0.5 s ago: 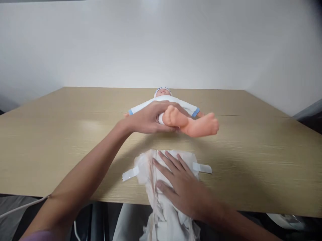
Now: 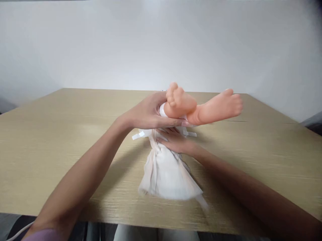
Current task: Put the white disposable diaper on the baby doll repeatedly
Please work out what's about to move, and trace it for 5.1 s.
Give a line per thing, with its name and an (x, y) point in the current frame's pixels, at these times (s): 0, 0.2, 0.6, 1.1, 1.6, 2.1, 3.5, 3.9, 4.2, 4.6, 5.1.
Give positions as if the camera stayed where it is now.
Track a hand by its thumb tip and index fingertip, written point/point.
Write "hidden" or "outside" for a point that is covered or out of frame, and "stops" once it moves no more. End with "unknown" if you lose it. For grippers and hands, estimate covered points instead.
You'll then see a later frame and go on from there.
baby doll in white outfit: (169, 110) (168, 111) (167, 114) (168, 122) stops
white disposable diaper: (168, 164) (168, 162) (169, 156) (169, 156) (169, 156) (169, 158) (166, 129) (165, 133) stops
left hand: (188, 127)/(184, 116) (185, 126)/(184, 115) (182, 140)/(186, 124) (158, 167)/(170, 152) (139, 159)/(156, 159) (152, 170)/(156, 162) (153, 104)/(154, 103) (186, 126)/(183, 119) (187, 130)/(183, 119) (183, 130)/(184, 111) (185, 130)/(185, 104)

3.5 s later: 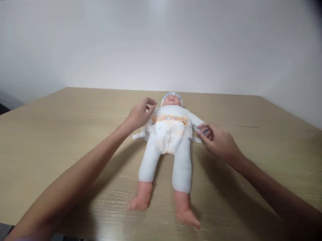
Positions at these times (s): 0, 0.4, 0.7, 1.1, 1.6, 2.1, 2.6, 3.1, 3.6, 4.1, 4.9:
left hand: (156, 107)/(157, 106) (192, 132)/(189, 124) (193, 136)/(189, 124) (189, 136)/(190, 116) (191, 137)/(191, 108) (141, 132)/(138, 131) (144, 122)/(139, 128) (155, 113)/(156, 120) (153, 117)/(152, 119) (168, 158)/(157, 158) (166, 152)/(157, 155)
right hand: (197, 132)/(198, 129) (193, 138)/(201, 140) (198, 135)/(204, 143) (180, 119)/(186, 126) (187, 136)/(179, 125) (170, 124)/(166, 125) (153, 129)/(154, 117) (158, 118)/(159, 109) (169, 114)/(162, 113) (181, 161)/(180, 162) (171, 159)/(175, 156)

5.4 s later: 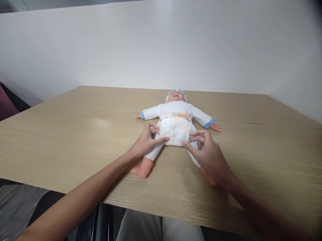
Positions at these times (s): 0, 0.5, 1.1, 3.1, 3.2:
baby doll in white outfit: (176, 119) (176, 119) (176, 119) outside outside
white disposable diaper: (175, 131) (174, 131) (175, 131) outside outside
left hand: (169, 139)/(158, 130) (172, 137)/(171, 138) (171, 135)/(167, 134) unknown
right hand: (184, 141)/(193, 138) (181, 141)/(184, 143) (182, 140)/(186, 141) outside outside

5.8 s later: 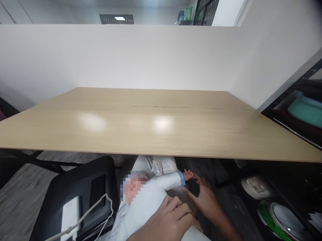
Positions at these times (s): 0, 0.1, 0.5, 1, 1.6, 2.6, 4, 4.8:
baby doll in white outfit: (158, 213) (159, 214) (164, 217) (158, 224) (170, 145) (162, 110) (162, 105) (162, 105)
white disposable diaper: (164, 166) (164, 166) (164, 166) (164, 166) hidden hidden (170, 182) (166, 171)
right hand: (186, 187)/(189, 173) (190, 190)/(196, 171) (172, 194)/(170, 184) (179, 193)/(177, 183) (192, 129)/(197, 128) (177, 109)/(178, 105) (177, 181)/(177, 182) (182, 181)/(186, 167)

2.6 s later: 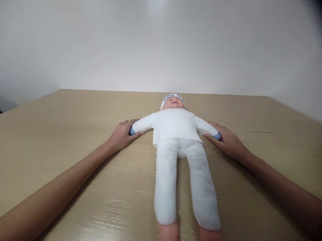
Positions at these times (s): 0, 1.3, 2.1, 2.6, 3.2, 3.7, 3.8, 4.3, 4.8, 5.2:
baby doll in white outfit: (178, 137) (189, 153) (189, 153) (189, 153) (189, 153) (185, 151) (184, 142) (190, 128) (186, 128) (178, 140)
white disposable diaper: hidden outside hidden outside outside outside outside (185, 227) (175, 191) (179, 206)
left hand: (146, 133)/(142, 122) outside unknown
right hand: (204, 135)/(203, 126) outside unknown

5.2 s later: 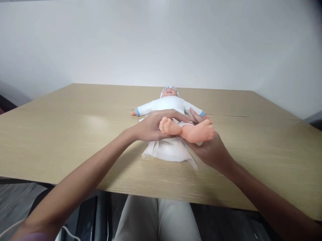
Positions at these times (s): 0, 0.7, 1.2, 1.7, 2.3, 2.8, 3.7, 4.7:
white disposable diaper: (168, 147) (168, 147) (170, 146) (168, 115) (169, 120) (170, 125) (168, 126) (168, 122)
left hand: (181, 137)/(191, 125) (141, 149)/(163, 149) (155, 153)/(160, 150) (162, 102)/(157, 105) unknown
right hand: (185, 137)/(186, 114) (201, 148)/(186, 148) (187, 154)/(179, 146) (180, 105)/(177, 107) (180, 107)/(179, 110) (191, 125)/(194, 125) (178, 107)/(184, 115) (185, 122)/(178, 111)

